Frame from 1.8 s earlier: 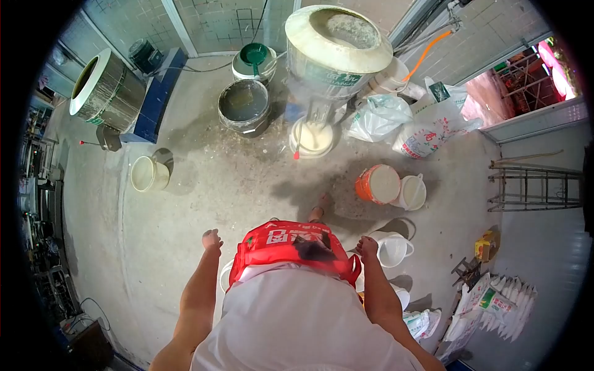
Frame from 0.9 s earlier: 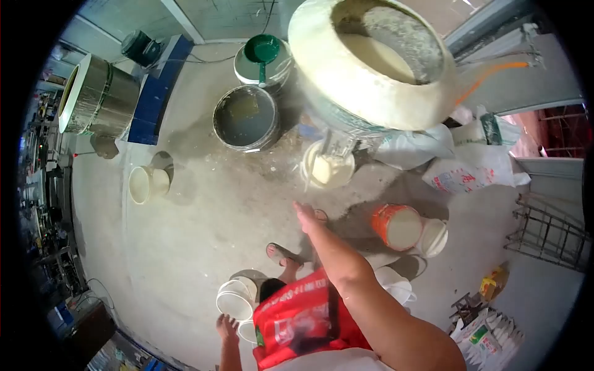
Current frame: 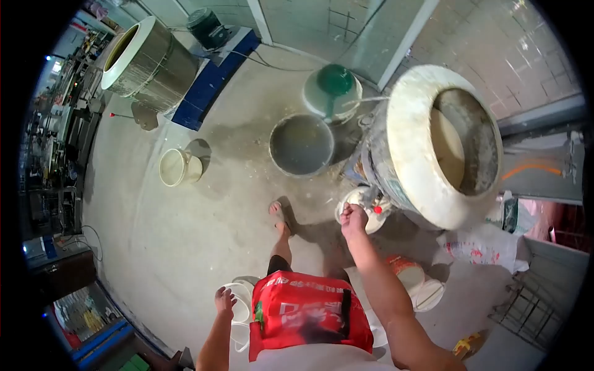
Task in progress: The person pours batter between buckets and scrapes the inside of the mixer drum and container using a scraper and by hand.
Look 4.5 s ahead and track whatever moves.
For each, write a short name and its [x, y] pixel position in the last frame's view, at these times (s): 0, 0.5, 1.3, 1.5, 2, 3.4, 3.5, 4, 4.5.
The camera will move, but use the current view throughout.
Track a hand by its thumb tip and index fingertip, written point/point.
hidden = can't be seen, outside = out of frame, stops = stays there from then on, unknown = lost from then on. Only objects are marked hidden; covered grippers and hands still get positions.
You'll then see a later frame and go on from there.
yellow scraper: [304, 135] [304, 135] [320, 162] [351, 237] [351, 239] [352, 216] [349, 214] [356, 216] [360, 216]
left hand: [229, 290]/[226, 288] [211, 237]/[210, 237] [214, 200]/[213, 197] [217, 199]/[216, 194] [229, 224]/[226, 216] [243, 205]/[240, 198] stops
right hand: [350, 204]/[351, 205] [295, 146]/[296, 147] [321, 178]/[325, 167] [347, 251]/[353, 245] [362, 240]/[362, 240] [361, 215]/[360, 215] [358, 214]/[355, 216] [360, 220]/[359, 218] [366, 222]/[364, 222]

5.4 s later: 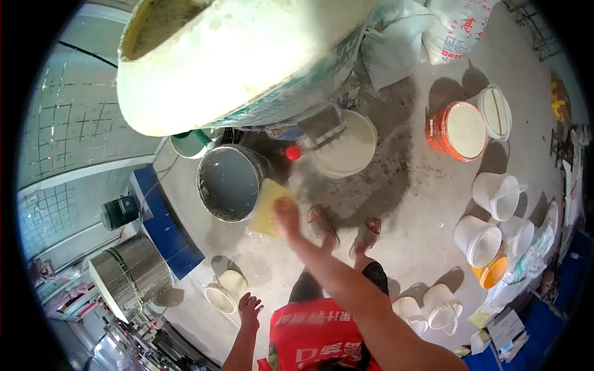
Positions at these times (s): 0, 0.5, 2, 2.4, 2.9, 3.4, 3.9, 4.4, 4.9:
yellow scraper: [268, 207] [238, 189] hidden hidden hidden hidden hidden hidden hidden
orange bucket of batter: [459, 131] [459, 131] [459, 131] [459, 131] [461, 130] [470, 117] [475, 117] [482, 113] [525, 75]
white bucket of batter: [493, 112] [493, 112] [493, 112] [493, 112] [491, 110] [492, 112] [495, 111] [518, 120] [555, 140]
left hand: [253, 300]/[250, 295] [256, 306]/[250, 299] [459, 131]/[445, 130] [439, 107]/[434, 112] [439, 114]/[439, 119] [480, 122]/[478, 127] [491, 118]/[488, 125] [498, 117]/[495, 120] [539, 74]/[538, 78]
right hand: [273, 203]/[277, 201] [377, 231]/[378, 224] [530, 128]/[529, 124] [505, 105]/[508, 104] [503, 105]/[501, 104] [506, 105]/[507, 110] [510, 103]/[514, 109] [536, 116]/[538, 121] [569, 136]/[571, 140]

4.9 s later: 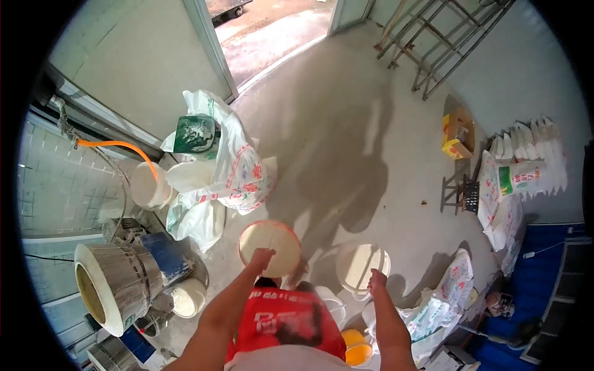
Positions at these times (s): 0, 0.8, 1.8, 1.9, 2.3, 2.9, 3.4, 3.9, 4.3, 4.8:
orange bucket of batter: [269, 247] [312, 144] [314, 135] [316, 134] [321, 138] stops
white bucket of batter: [363, 267] [404, 241] [362, 104] [357, 100] [351, 102] [344, 102] stops
white plastic bucket: [327, 306] [327, 306] [327, 306] [327, 306] [327, 306] [327, 306] [327, 306] [327, 306] [323, 308] [300, 355]
left hand: [273, 250]/[272, 256] [319, 133]/[317, 135] [324, 117]/[320, 122] [325, 115]/[323, 121] [330, 116]/[329, 123] [318, 152]/[312, 154] [325, 289]/[324, 287] [325, 324]/[328, 317] [330, 324]/[328, 321] outside
right hand: [372, 269]/[374, 275] [419, 231]/[422, 236] [370, 94]/[373, 97] [364, 89]/[367, 92] [357, 89]/[360, 92] [403, 119]/[403, 118] [364, 138]/[363, 136] [256, 228]/[255, 228] [222, 304]/[220, 302] [278, 368]/[275, 364]

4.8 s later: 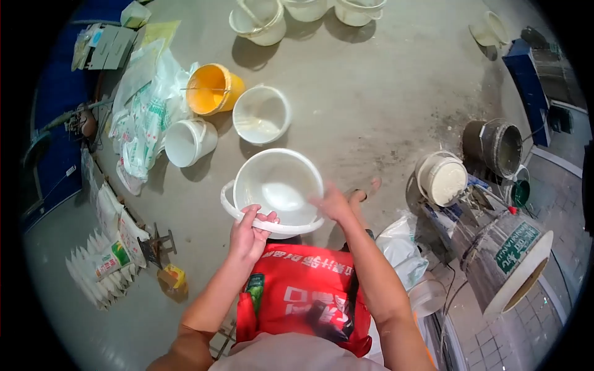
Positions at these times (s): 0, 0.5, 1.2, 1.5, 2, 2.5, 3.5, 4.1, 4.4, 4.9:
white bucket of batter: [443, 179] [443, 179] [443, 179] [443, 179] [452, 184] [452, 180] [424, 201] [344, 248] [338, 255] [336, 251]
white plastic bucket: [278, 191] [393, 131] [431, 83] [399, 61] [399, 59] [437, 63] [476, 108] [452, 166] [452, 171] [447, 176]
left hand: [254, 209]/[258, 208] [375, 143]/[359, 128] [444, 77]/[435, 77] [409, 63]/[398, 59] [402, 65]/[395, 68] [439, 65]/[434, 71] [481, 101]/[474, 95] [458, 161]/[451, 157] [455, 166]/[450, 162] [445, 167]/[441, 166]
right hand: [312, 197]/[318, 186] [448, 161]/[437, 164] [467, 147]/[462, 151] [468, 154]/[473, 153] [466, 158]/[468, 157] [463, 180]/[459, 184] [438, 218]/[433, 217] [351, 260]/[349, 260] [347, 268]/[344, 267] [345, 255]/[343, 259]

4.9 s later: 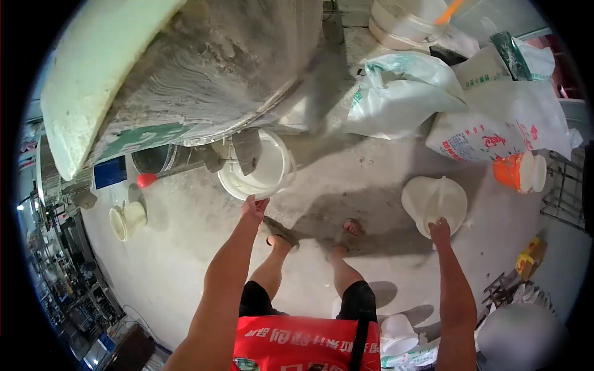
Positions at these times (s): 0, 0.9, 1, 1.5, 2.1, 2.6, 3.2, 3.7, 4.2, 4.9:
mixer gate lever with red knob: [146, 180] [164, 174] [166, 201] [201, 254] stops
left hand: [252, 195]/[257, 194] [238, 215]/[242, 216] [227, 237]/[229, 236] [178, 327]/[179, 321] [169, 334]/[167, 324] [142, 318]/[143, 311] [112, 285]/[113, 278] [120, 283]/[122, 277] [114, 281]/[115, 273] [129, 305]/[128, 296]
right hand: [432, 225]/[438, 220] [116, 209]/[120, 185] [116, 215]/[127, 215] [228, 325]/[233, 315] [373, 369]/[376, 364] [318, 360]/[321, 354] [284, 352]/[288, 345] [282, 367]/[287, 361] [268, 370]/[272, 362] [346, 328]/[348, 323]

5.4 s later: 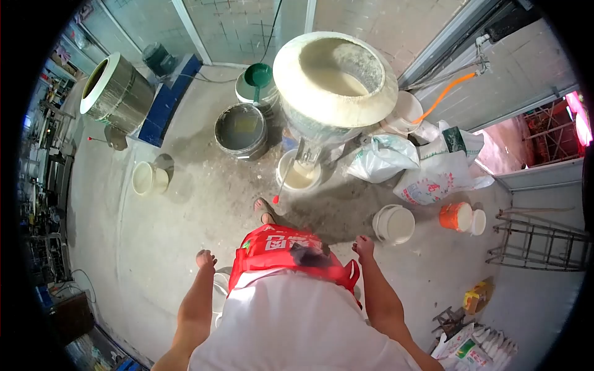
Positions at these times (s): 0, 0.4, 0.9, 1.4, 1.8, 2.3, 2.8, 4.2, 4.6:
left hand: [208, 250]/[205, 247] [210, 225]/[207, 222] [209, 235]/[206, 231] [209, 235]/[206, 231] [209, 238]/[206, 234] [208, 226]/[205, 222] [210, 236]/[208, 232] stops

